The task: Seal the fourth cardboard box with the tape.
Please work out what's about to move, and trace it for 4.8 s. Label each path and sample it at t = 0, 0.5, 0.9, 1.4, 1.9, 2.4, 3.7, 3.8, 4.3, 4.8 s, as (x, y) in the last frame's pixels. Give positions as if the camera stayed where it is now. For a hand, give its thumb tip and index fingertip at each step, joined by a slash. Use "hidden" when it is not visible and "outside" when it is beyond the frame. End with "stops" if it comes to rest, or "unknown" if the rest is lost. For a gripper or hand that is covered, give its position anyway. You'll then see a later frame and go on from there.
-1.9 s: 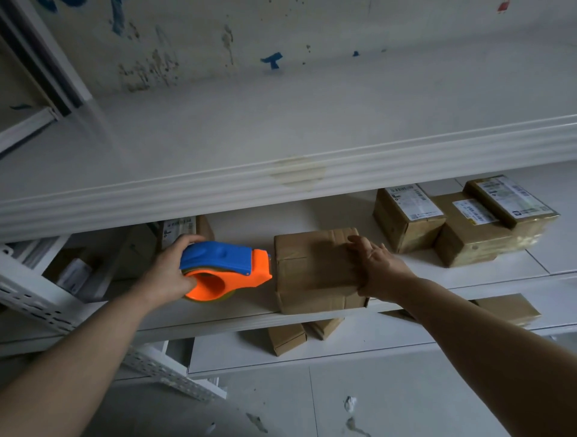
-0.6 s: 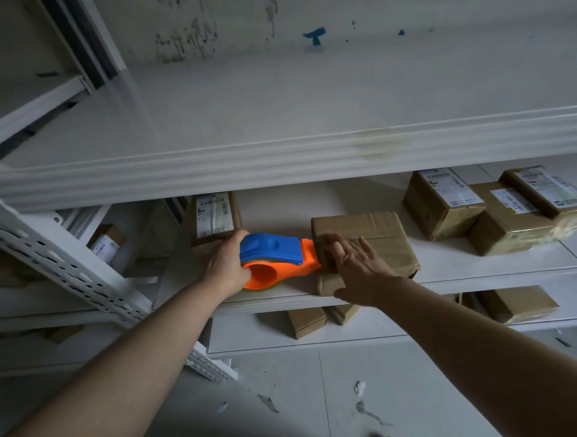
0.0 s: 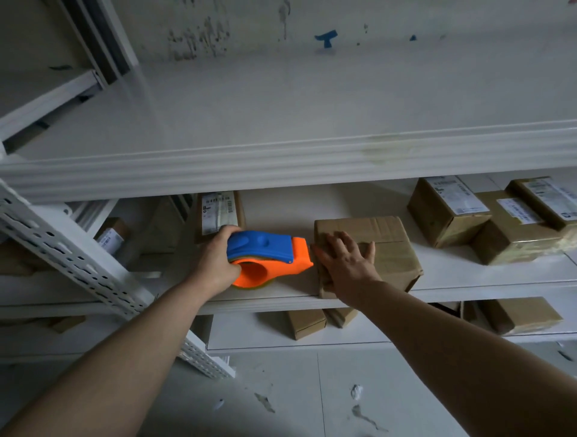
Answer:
orange and blue tape dispenser: (267, 257) (336, 230) (381, 234) (386, 225) (317, 233) (324, 237) (307, 246) (316, 238) (401, 261) (358, 249)
brown cardboard box with shipping label: (367, 255) (385, 257) (404, 261) (415, 260) (406, 248) (413, 248) (398, 244) (399, 242) (386, 288) (372, 282)
left hand: (237, 269)/(245, 234) (301, 244)/(307, 204) (344, 246)/(359, 199) (355, 235)/(354, 189) (283, 237)/(287, 209) (290, 239)/(293, 217) (283, 262)/(268, 233) (294, 255)/(283, 229) (369, 268)/(372, 238) (326, 254)/(326, 220)
right hand: (326, 279)/(313, 238) (381, 250)/(391, 209) (393, 271)/(399, 192) (411, 269)/(421, 192) (412, 265)/(419, 192) (404, 275)/(389, 214) (392, 243)/(383, 226) (398, 241)/(398, 229) (418, 303)/(423, 235) (400, 292)/(399, 225)

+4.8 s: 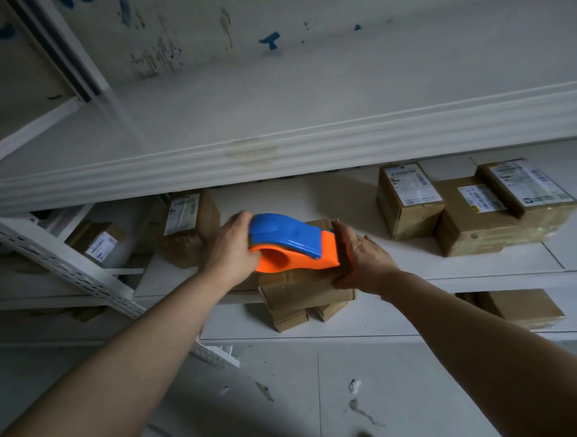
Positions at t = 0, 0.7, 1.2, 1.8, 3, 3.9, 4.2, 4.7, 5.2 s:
orange and blue tape dispenser: (288, 243) (204, 265) (218, 265) (223, 275) (221, 275) (271, 240) (208, 240) (219, 249) (224, 252)
brown cardboard box with shipping label: (307, 275) (303, 263) (300, 261) (307, 259) (303, 263) (300, 272) (302, 260) (304, 260) (299, 261)
left hand: (255, 249)/(256, 217) (172, 270)/(172, 250) (184, 269)/(185, 254) (196, 281)/(192, 265) (190, 282)/(190, 266) (229, 235)/(232, 198) (176, 245)/(171, 215) (184, 255)/(183, 229) (189, 254)/(185, 232)
right hand: (333, 284)/(335, 219) (332, 284)/(329, 224) (290, 292)/(282, 239) (269, 299)/(252, 241) (275, 295)/(262, 224) (294, 291)/(309, 212) (301, 280)/(313, 212) (306, 281)/(314, 209) (297, 265)/(278, 229)

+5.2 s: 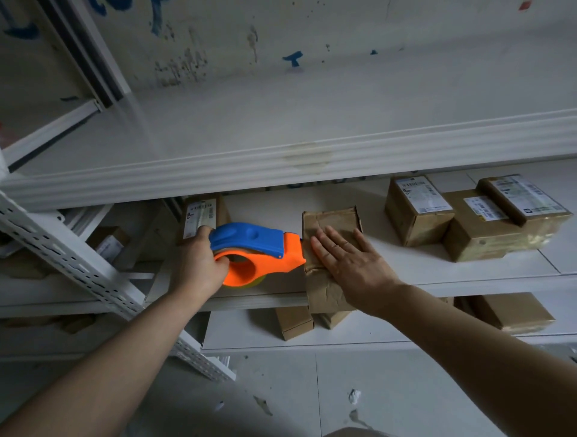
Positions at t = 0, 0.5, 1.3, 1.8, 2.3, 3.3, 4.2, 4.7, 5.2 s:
orange and blue tape dispenser: (254, 253) (240, 254) (225, 248) (351, 223) (346, 223) (237, 242) (203, 247) (214, 249) (249, 245)
brown cardboard box with shipping label: (332, 260) (331, 261) (331, 252) (352, 261) (329, 258) (326, 253) (343, 251) (360, 250) (362, 249)
left hand: (221, 254)/(216, 232) (226, 259)/(218, 233) (223, 253)/(221, 233) (299, 234)/(301, 204) (291, 243)/(291, 212) (214, 250)/(211, 230) (240, 281)/(251, 233) (219, 275)/(239, 234) (245, 254)/(278, 229)
right hand: (329, 265)/(312, 230) (314, 275)/(303, 232) (315, 247)/(306, 226) (404, 278)/(388, 236) (339, 286)/(360, 224) (335, 281)/(345, 231) (295, 269)/(300, 244) (313, 270)/(313, 237) (313, 271)/(310, 244)

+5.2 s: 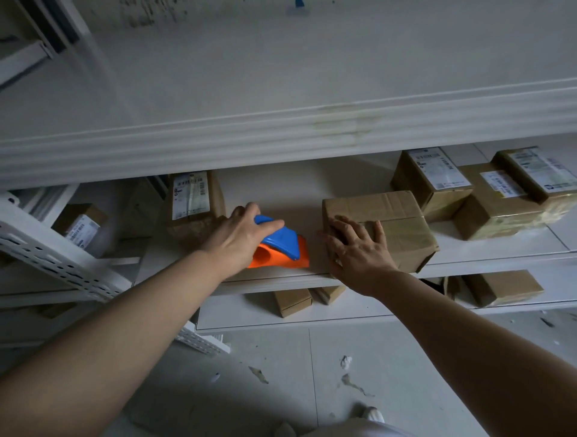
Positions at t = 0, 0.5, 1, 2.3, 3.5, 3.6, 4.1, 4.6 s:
orange and blue tape dispenser: (275, 245) (251, 246) (286, 236) (346, 242) stops
brown cardboard box with shipping label: (379, 232) (388, 234) (386, 237) (382, 235) (364, 227) (368, 223) (366, 244) (363, 243)
left hand: (247, 239)/(284, 210) (225, 235)/(238, 210) (269, 257)/(290, 218) (346, 259)/(343, 253) (339, 249)/(319, 231) (335, 252)/(310, 220) (351, 257)/(327, 249) (350, 230)/(320, 239)
right hand: (324, 256)/(319, 226) (332, 255)/(329, 219) (360, 264)/(350, 214) (403, 244)/(411, 235) (402, 246)/(391, 213) (412, 251)/(391, 209) (400, 246)/(388, 231) (385, 227)/(393, 222)

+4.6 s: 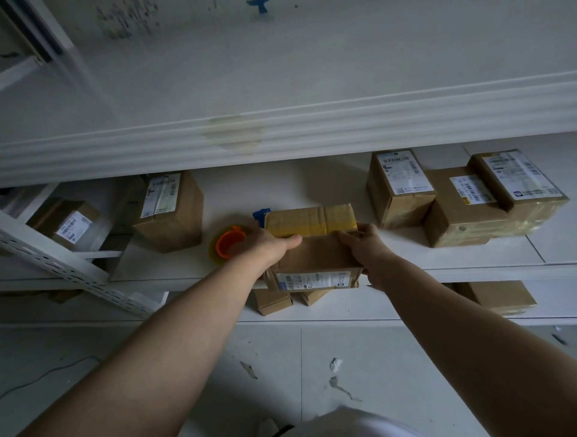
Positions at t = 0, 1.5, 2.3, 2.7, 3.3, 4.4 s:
orange and blue tape dispenser: (237, 237) (103, 286) (175, 279) (181, 252) (262, 224) (267, 222)
left hand: (301, 234)/(276, 241) (104, 288)/(149, 249) (180, 296)/(194, 237) (172, 266)/(199, 216) (228, 239)/(254, 194) (233, 235)/(257, 196)
right hand: (336, 231)/(349, 227) (231, 250)/(214, 246) (243, 253)/(241, 259) (331, 221)/(333, 224) (376, 215)/(379, 220) (352, 223)/(368, 223)

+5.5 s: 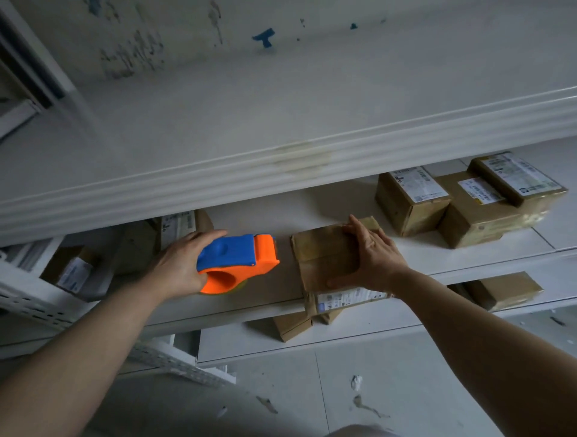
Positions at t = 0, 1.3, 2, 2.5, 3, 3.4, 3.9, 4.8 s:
orange and blue tape dispenser: (236, 261) (264, 280) (253, 266) (308, 250) (236, 264) (250, 269) (256, 263) (318, 249)
brown cardboard box with shipping label: (341, 264) (346, 265) (304, 282) (346, 271) (339, 266) (340, 265) (339, 267) (320, 300)
left hand: (198, 275)/(224, 231) (236, 292)/(251, 250) (212, 291)/(231, 228) (266, 258)/(290, 196) (191, 279)/(214, 222) (211, 283)/(230, 228) (218, 271)/(236, 224) (288, 248)/(304, 206)
right hand: (328, 281)/(349, 211) (310, 320)/(284, 238) (309, 310)/(309, 205) (351, 274)/(354, 214) (347, 260)/(336, 214) (347, 257)/(338, 212) (321, 288)/(309, 228) (366, 272)/(362, 241)

